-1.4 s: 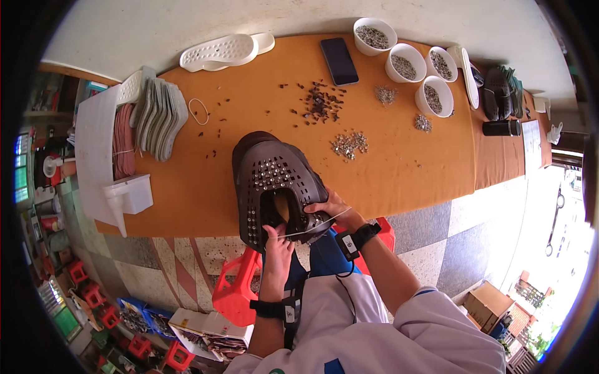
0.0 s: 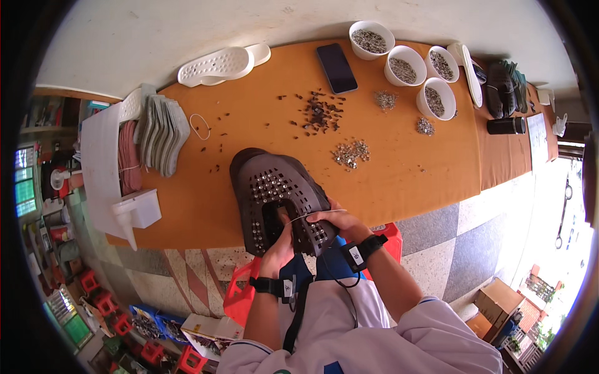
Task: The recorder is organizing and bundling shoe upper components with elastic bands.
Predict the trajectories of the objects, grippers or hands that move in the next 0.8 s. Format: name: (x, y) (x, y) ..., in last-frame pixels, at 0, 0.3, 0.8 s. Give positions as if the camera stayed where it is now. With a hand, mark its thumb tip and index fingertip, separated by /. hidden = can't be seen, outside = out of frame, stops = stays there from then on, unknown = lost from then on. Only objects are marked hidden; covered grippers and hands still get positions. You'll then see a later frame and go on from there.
left hand: (285, 214)/(305, 216) (277, 202)/(298, 202) (284, 217)/(284, 212)
right hand: (309, 220)/(308, 199) (310, 221)/(308, 203) (306, 233)/(312, 195)

